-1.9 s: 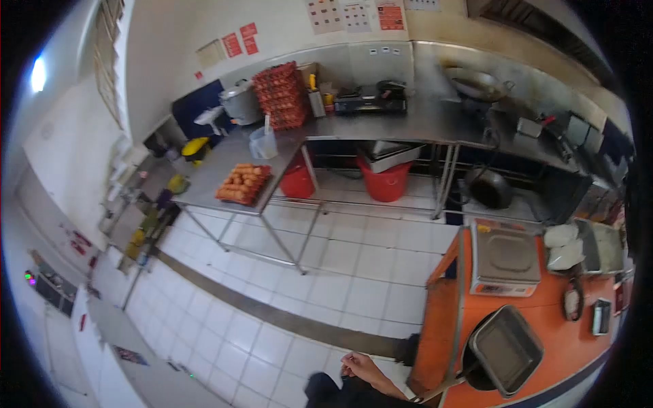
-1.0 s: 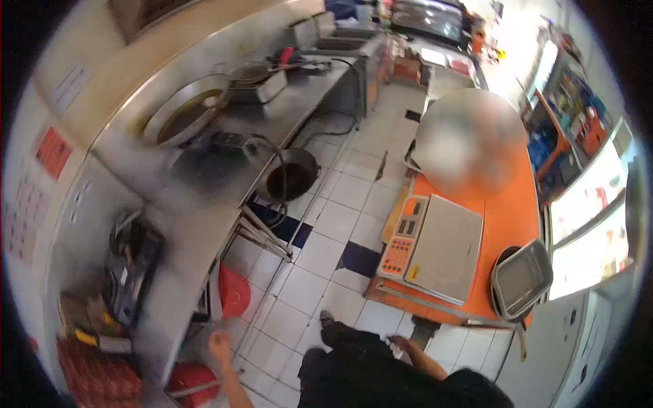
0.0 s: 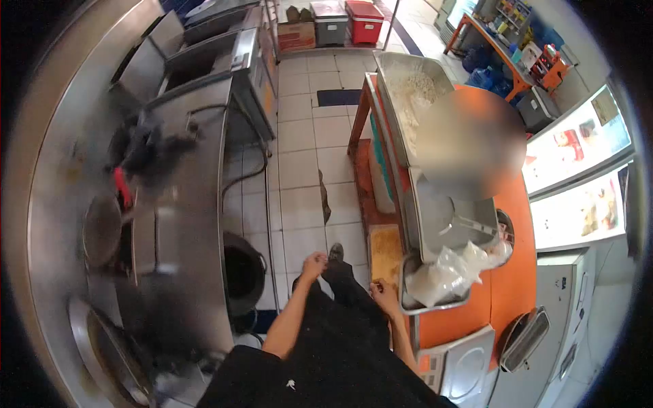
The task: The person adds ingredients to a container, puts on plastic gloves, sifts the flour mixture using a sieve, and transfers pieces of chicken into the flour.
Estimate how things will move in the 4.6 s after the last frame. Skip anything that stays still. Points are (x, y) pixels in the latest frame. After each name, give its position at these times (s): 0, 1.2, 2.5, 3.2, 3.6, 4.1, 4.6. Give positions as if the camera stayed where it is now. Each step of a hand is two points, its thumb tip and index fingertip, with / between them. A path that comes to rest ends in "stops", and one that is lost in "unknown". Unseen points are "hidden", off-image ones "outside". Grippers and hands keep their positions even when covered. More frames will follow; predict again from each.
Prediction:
bag of yellow powder: hidden hidden hidden (380, 178) (370, 162) (330, 183) (353, 162)
left hand: (323, 255)/(325, 257) (387, 156)/(390, 153) (383, 155)/(392, 153) (382, 166)/(386, 163) (347, 138)/(349, 142) (332, 187)/(326, 186) (353, 165)/(349, 169)
right hand: (373, 283)/(374, 282) (389, 173)/(390, 176) (398, 146)/(398, 150) (371, 174)/(368, 180) (370, 167)/(365, 174) (336, 178)/(332, 182) (349, 189)/(344, 198)

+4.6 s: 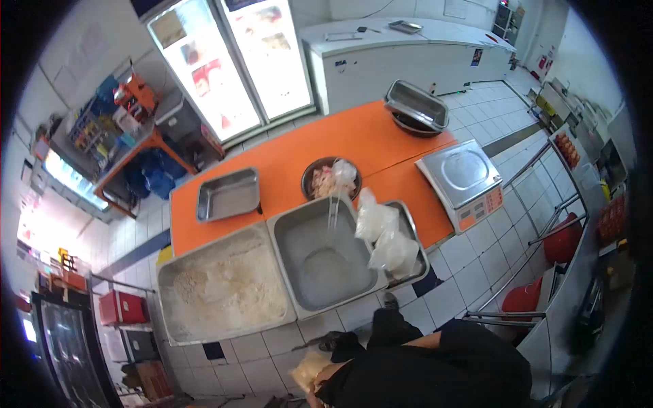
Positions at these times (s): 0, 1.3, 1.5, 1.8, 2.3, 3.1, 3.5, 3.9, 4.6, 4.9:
bag of yellow powder: (310, 369) (380, 152) (377, 149) (376, 163) (392, 134) (399, 144) (415, 105) (399, 152) (403, 152) (393, 166)
left hand: (314, 369)/(314, 367) (387, 168)/(373, 167) (384, 154)/(372, 156) (366, 129)/(353, 131) (379, 114)/(383, 124) (403, 134)/(388, 130) (417, 79)/(415, 82) (395, 134)/(393, 141) (396, 210)/(391, 213) (395, 233)/(387, 233)
right hand: (340, 370)/(347, 368) (409, 155)/(408, 151) (393, 131)/(394, 132) (371, 125)/(375, 130) (407, 108)/(405, 111) (409, 130)/(408, 126) (429, 82)/(428, 76) (402, 129)/(400, 128) (405, 118)/(408, 122) (395, 141)/(396, 141)

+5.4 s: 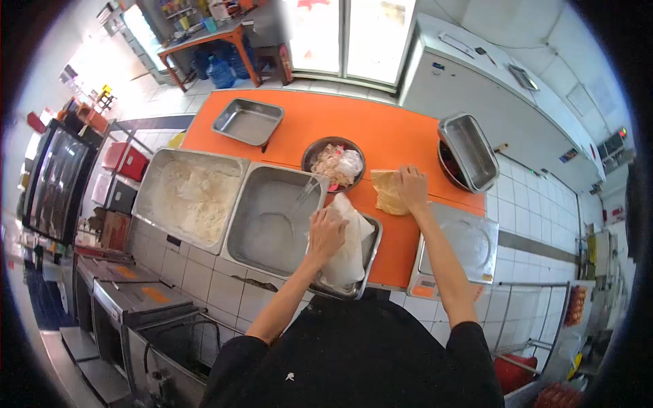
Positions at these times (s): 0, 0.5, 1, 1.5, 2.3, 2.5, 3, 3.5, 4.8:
bag of yellow powder: (390, 192) (365, 207) (337, 221) (343, 219) stops
white plastic bags of powder: (347, 243) (348, 262) (334, 263) (337, 257) stops
left hand: (347, 223)/(340, 222) (363, 286)/(347, 287) (357, 254)/(351, 252) (328, 295)/(316, 287) (259, 297)/(258, 291) (190, 240)/(190, 234) (192, 193)/(194, 186) (173, 205)/(169, 193) (235, 264)/(235, 260)
right hand: (397, 173)/(403, 173) (375, 220)/(374, 219) (347, 216)/(348, 214) (384, 199)/(372, 200) (400, 206)/(394, 207) (359, 212)/(354, 215) (227, 266)/(229, 267) (189, 276)/(191, 273) (283, 239)/(296, 233)

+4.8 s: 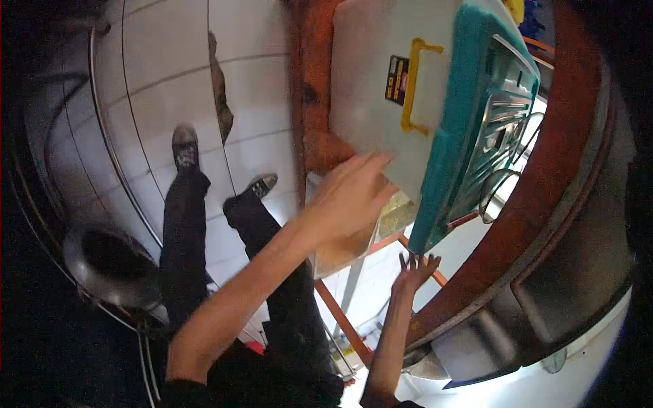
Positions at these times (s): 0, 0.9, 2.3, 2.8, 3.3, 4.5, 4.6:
round sieve with red handle: (500, 196) (499, 179) (595, 333) (606, 288) (600, 288) (583, 268) (583, 268)
left hand: (390, 186)/(384, 164) (347, 148)/(352, 128) (120, 369)/(89, 242) unknown
right hand: (436, 259)/(432, 254) (473, 186)/(481, 189) unknown

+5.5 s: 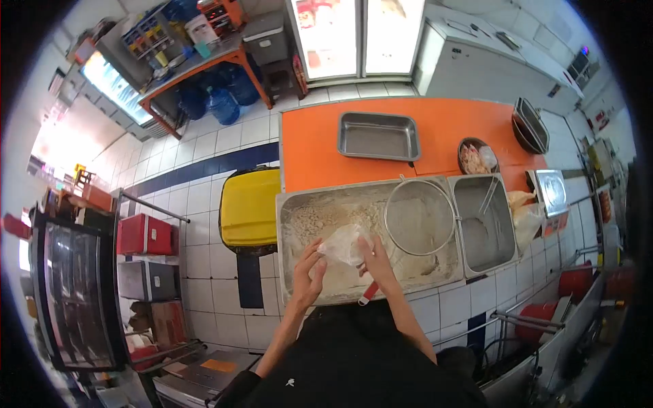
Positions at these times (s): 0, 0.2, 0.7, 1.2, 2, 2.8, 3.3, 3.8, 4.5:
left hand: (327, 260)/(326, 250) (324, 256)/(314, 247) (325, 255)/(321, 250) (348, 258)/(347, 255) (341, 266)/(338, 257) (321, 231)/(336, 227) (324, 235)/(318, 216) (297, 235)/(312, 226) (322, 254)/(317, 239)
right hand: (365, 243)/(362, 241) (349, 239)/(348, 236) (367, 253)/(367, 244) (338, 273)/(335, 266) (320, 274)/(320, 265) (326, 271)/(334, 272) (333, 277)/(340, 279) (329, 288)/(333, 284) (336, 247)/(335, 247)

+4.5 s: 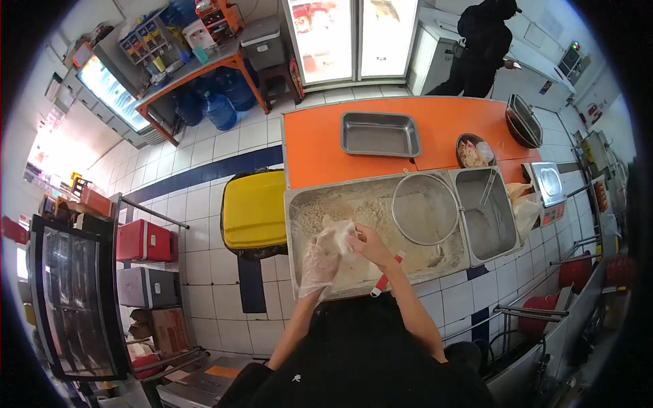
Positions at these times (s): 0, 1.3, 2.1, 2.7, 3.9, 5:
left hand: (334, 246)/(329, 231) (323, 243)/(321, 242) (335, 251)/(332, 247) (363, 260)/(364, 259) (336, 221)/(327, 203) (347, 214)/(344, 207)
right hand: (349, 238)/(347, 238) (366, 232)/(370, 230) (341, 231)/(332, 224) (342, 229)/(337, 229) (346, 220)/(353, 214) (347, 231)/(368, 217)

